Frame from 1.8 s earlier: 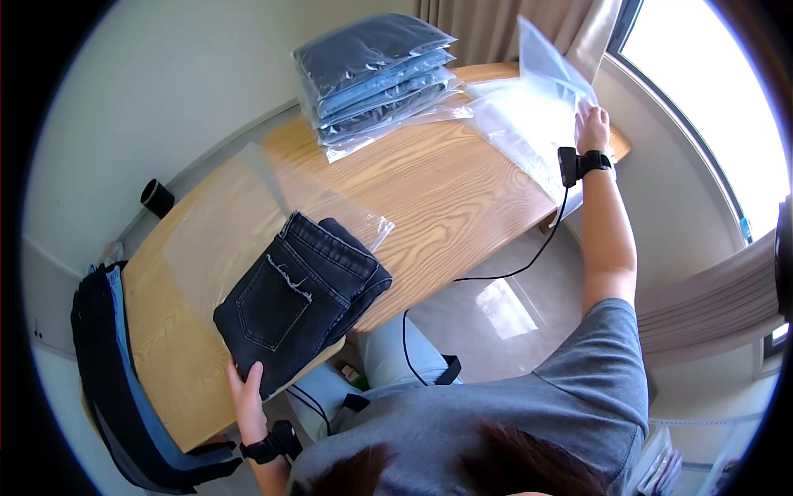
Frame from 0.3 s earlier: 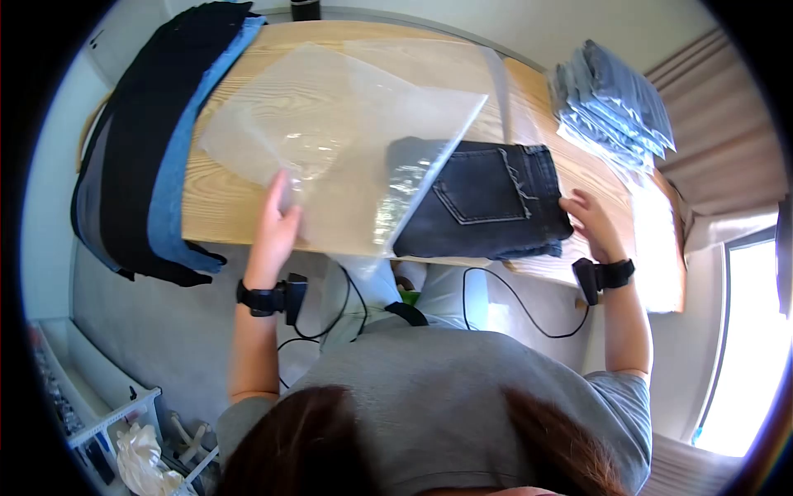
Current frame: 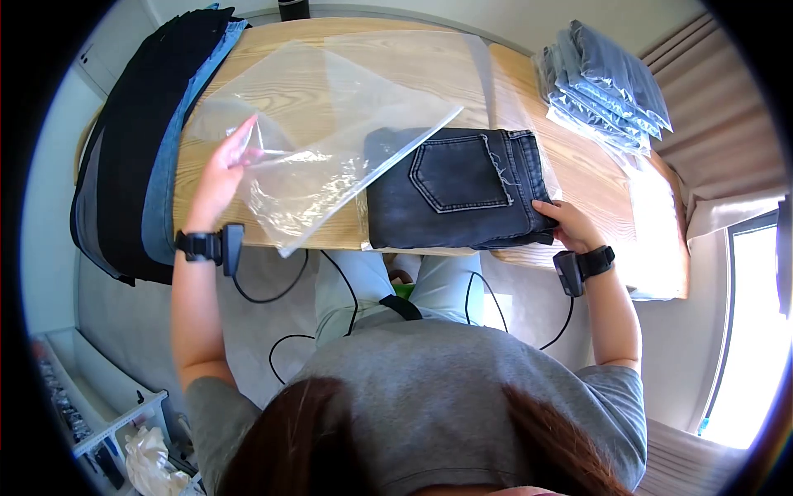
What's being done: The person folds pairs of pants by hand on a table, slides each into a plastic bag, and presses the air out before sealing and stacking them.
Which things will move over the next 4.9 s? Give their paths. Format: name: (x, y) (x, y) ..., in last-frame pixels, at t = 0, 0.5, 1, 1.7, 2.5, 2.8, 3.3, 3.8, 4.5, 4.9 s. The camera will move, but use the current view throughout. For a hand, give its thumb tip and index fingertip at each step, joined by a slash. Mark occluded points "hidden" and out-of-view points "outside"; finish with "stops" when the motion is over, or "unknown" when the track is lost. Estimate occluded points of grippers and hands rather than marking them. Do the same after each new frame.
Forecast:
folded black jeans: (458, 188) (471, 192) (566, 181) (465, 240) (428, 178) (396, 185) (394, 182) (372, 189) (355, 142) (373, 133)
clear plastic zip bag: (316, 139) (303, 146) (299, 154) (301, 150) (288, 144) (298, 142) (300, 136) (285, 132) (331, 119) (353, 130)
left hand: (242, 169)/(251, 115) (282, 228)/(284, 215) (312, 242)/(306, 234) (303, 240)/(314, 219) (303, 235)/(320, 195) (319, 234)/(349, 198) (317, 233)/(334, 201) (307, 233)/(323, 198) (288, 236)/(282, 225) (346, 232)/(347, 234)
right hand: (534, 201)/(531, 208) (553, 220)/(543, 202) (640, 254)/(616, 242) (562, 270)/(543, 241) (502, 211)/(485, 197) (451, 242)/(430, 239) (460, 164)/(457, 178) (427, 174)/(410, 180) (399, 146)/(395, 132) (404, 157)/(404, 149)

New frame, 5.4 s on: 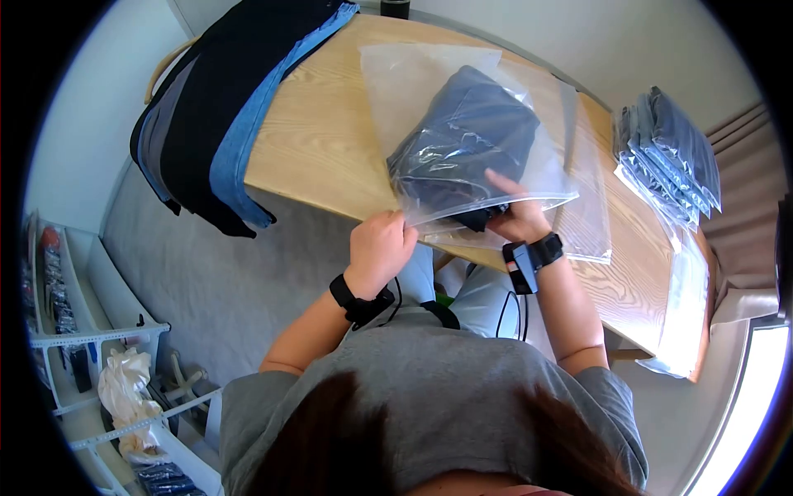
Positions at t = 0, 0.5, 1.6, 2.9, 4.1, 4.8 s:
folded black jeans: (466, 146) (461, 124) (368, 80) (353, 88) (330, 86) (342, 91)
clear plastic zip bag: (461, 136) (466, 130) (410, 134) (385, 151) (364, 145) (369, 164)
left hand: (410, 225)/(399, 226) (434, 241)/(424, 244) (399, 270)/(393, 269) (359, 292)/(355, 290) (347, 276)/(343, 276) (313, 300)/(301, 300)
right hand: (490, 167)/(477, 169) (472, 143)/(461, 142) (345, 110)/(338, 116) (351, 94)/(345, 109) (317, 112)/(312, 87) (395, 295)/(369, 276)

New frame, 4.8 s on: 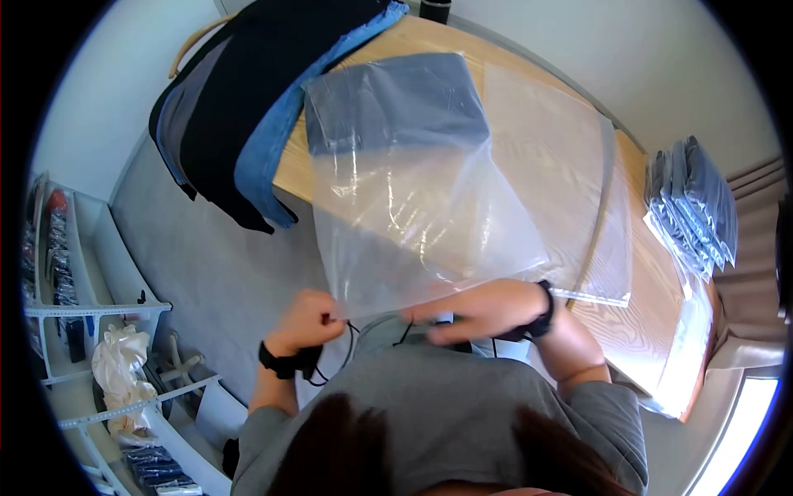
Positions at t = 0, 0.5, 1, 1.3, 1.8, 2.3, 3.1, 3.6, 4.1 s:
folded black jeans: (396, 105) (396, 105) (399, 97) (411, 94) (581, 191) (554, 237) (554, 237) (554, 237) (546, 236)
clear plastic zip bag: (415, 186) (415, 181) (414, 169) (420, 163) (549, 240) (533, 271) (533, 287) (538, 279) (548, 228)
left hand: (342, 322)/(328, 320) (300, 133)/(305, 167) (331, 131)/(337, 145) (329, 106)/(328, 113) (491, 178)/(491, 167) (424, 249)/(444, 213) (455, 275)/(481, 276) (462, 282)/(483, 228) (463, 186)/(463, 236)
right hand: (438, 337)/(411, 312) (487, 127)/(490, 142) (466, 124)/(467, 127) (489, 108)/(483, 114) (621, 275)/(624, 258) (592, 348)/(612, 335) (589, 336)/(583, 319) (627, 295)/(608, 297) (621, 273)/(604, 290)

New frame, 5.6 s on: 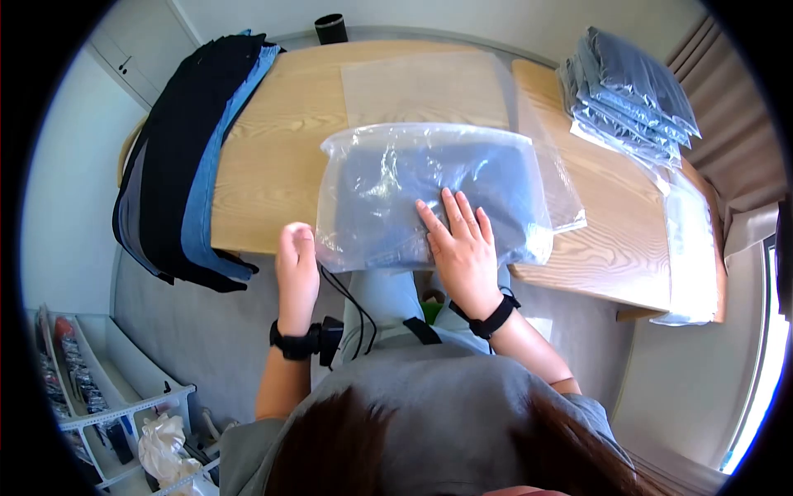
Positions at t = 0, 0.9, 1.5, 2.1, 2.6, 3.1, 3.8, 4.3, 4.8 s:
folded black jeans: (434, 201) (434, 201) (434, 201) (434, 201) (434, 201) (434, 201) (434, 201) (432, 202) (442, 129)
clear plastic zip bag: (434, 196) (434, 196) (434, 196) (434, 196) (434, 196) (434, 196) (434, 196) (429, 198) (441, 131)

